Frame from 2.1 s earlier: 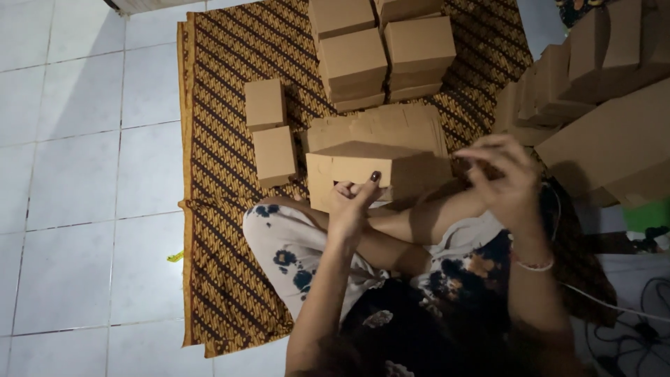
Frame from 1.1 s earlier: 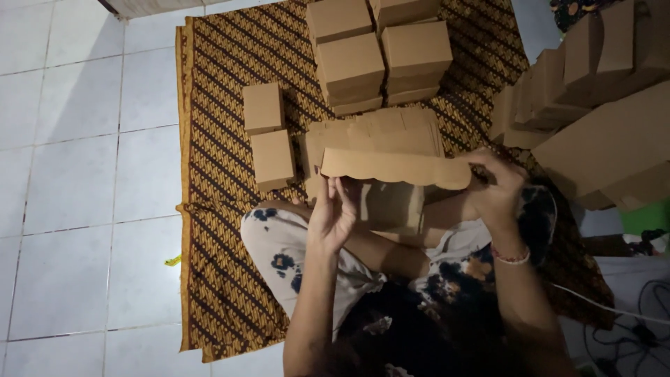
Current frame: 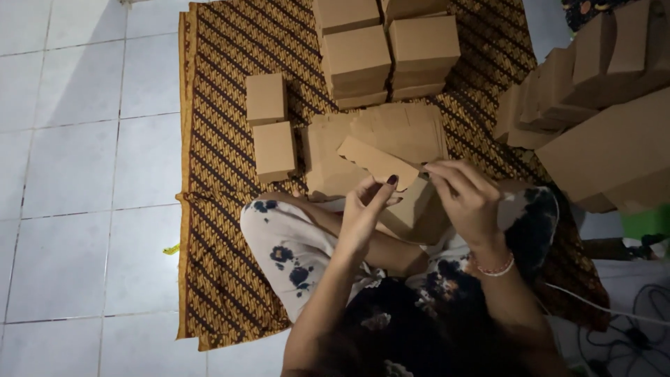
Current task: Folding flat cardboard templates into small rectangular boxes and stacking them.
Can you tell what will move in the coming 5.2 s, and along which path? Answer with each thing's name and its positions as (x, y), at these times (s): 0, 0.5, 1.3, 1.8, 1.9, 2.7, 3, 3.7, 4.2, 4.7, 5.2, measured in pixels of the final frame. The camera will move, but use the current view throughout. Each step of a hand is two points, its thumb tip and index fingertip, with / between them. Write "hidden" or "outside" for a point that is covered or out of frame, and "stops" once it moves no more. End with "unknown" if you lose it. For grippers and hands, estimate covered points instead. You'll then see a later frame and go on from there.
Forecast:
brown cardboard box with scalloped lid flap: (398, 191) (396, 190) (397, 181) (388, 183) (386, 184) (386, 174) (384, 171) (401, 173) (397, 168) (399, 168) (405, 167)
left hand: (396, 181)/(397, 183) (402, 181)/(400, 186) (403, 183)/(401, 169) (398, 190)/(395, 167) (398, 190)/(394, 167) (407, 185)/(398, 158) (415, 188)/(408, 163) (338, 183)/(324, 162) (332, 204)/(344, 191) (354, 194)/(345, 179) (375, 176)/(348, 152)
right hand: (432, 167)/(426, 166) (436, 163)/(432, 161) (429, 167)/(434, 166) (416, 169)/(421, 169) (414, 169)/(418, 170) (415, 184)/(408, 167) (416, 178)/(424, 152) (467, 156)/(488, 112) (474, 165)/(497, 126) (469, 170)/(496, 128) (467, 184)/(471, 148)

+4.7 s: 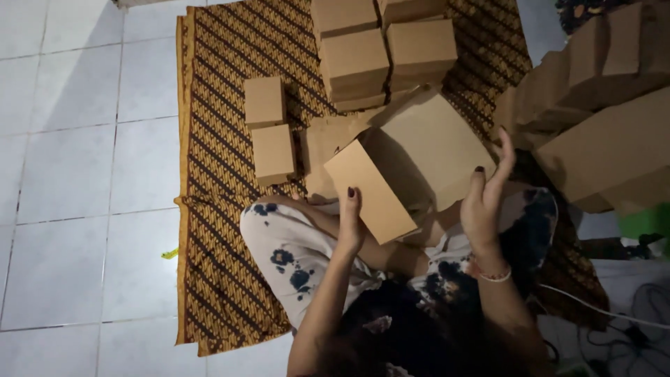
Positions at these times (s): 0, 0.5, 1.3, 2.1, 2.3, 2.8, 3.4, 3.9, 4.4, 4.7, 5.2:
brown cardboard box with scalloped lid flap: (403, 168) (413, 166) (401, 169) (406, 162) (407, 161) (352, 179) (420, 32) (400, 17) (404, 22) (406, 22) (412, 24)
left hand: (357, 194)/(348, 179) (381, 176)/(352, 152) (360, 176)/(342, 162) (385, 173)/(347, 167) (351, 177)/(340, 164) (320, 200)/(303, 181) (268, 191)/(257, 173) (272, 182)/(266, 170) (272, 179)/(269, 168) stops
right hand: (475, 169)/(502, 127) (473, 183)/(477, 147) (459, 193)/(456, 155) (428, 195)/(436, 155) (424, 191)/(427, 171) (388, 206)/(405, 164) (465, 67)/(478, 55) (442, 27)/(448, 21) (444, 27)/(451, 28) (445, 27)/(454, 36) (446, 40)/(454, 41)

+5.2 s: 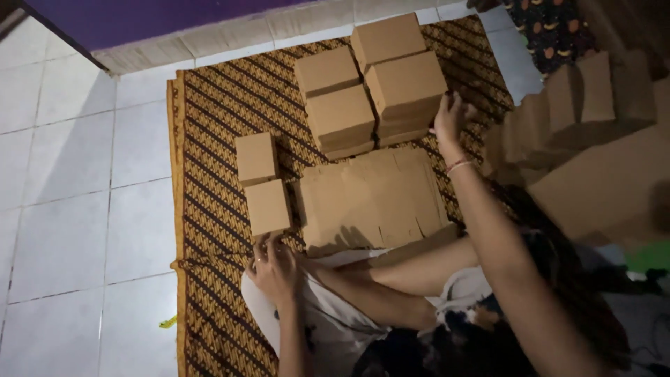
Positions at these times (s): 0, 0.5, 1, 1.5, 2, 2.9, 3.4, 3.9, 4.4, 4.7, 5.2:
brown die-cut cardboard box template: (372, 200) (372, 200) (370, 209) (375, 217) (378, 248) (379, 308) (423, 365) outside outside outside outside
left hand: (283, 246)/(278, 236) (284, 249)/(277, 240) (284, 257)/(279, 251) (284, 258)/(283, 252) (291, 260)/(287, 252) (362, 283)/(331, 253) (363, 320)/(363, 281) (360, 306)/(351, 270) (366, 290)/(364, 297) (376, 298)/(373, 288) (408, 298)/(411, 281)
right hand: (445, 93)/(452, 91) (422, 174)/(432, 170) (415, 212)/(431, 205) (419, 193)/(423, 194) (428, 202)/(426, 192) (395, 330)/(374, 308) (439, 246)/(436, 213) (446, 251)/(439, 253) (445, 273)/(435, 277) (454, 263)/(450, 268) (458, 272)/(459, 275)

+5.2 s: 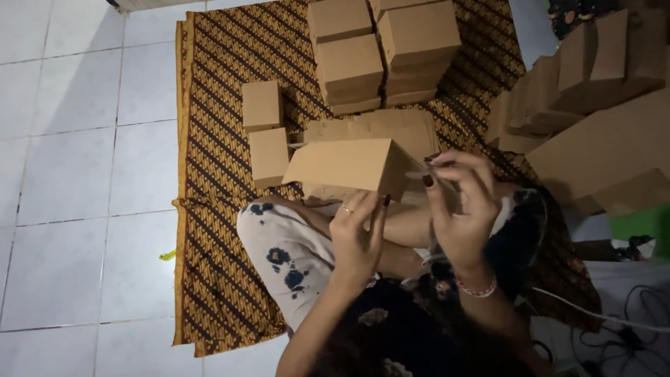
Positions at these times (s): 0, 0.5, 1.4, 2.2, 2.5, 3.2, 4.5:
brown die-cut cardboard box template: (372, 171) (365, 173) (369, 168) (363, 163) (365, 165) (365, 163) (422, 176)
left hand: (383, 204)/(387, 186) (385, 200)/(387, 180) (388, 195)/(385, 176) (386, 187)/(383, 169) (384, 187)/(383, 168) (395, 193)/(388, 166) (407, 214)/(390, 204)
right hand: (427, 170)/(428, 175) (411, 178)/(410, 175) (412, 175)/(412, 171) (398, 176)/(396, 170) (403, 174)/(398, 170) (394, 175)/(393, 170) (488, 173)/(497, 151)

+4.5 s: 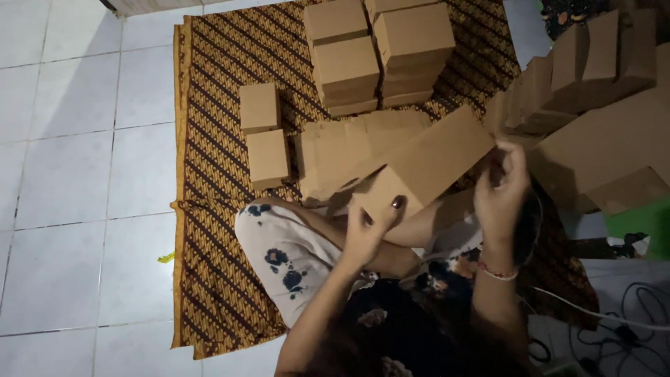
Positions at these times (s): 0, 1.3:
brown die-cut cardboard box template: (419, 173) (384, 172)
left hand: (405, 211)/(388, 202) (423, 216)/(403, 227)
right hand: (485, 168)/(493, 146) (425, 198)/(415, 197)

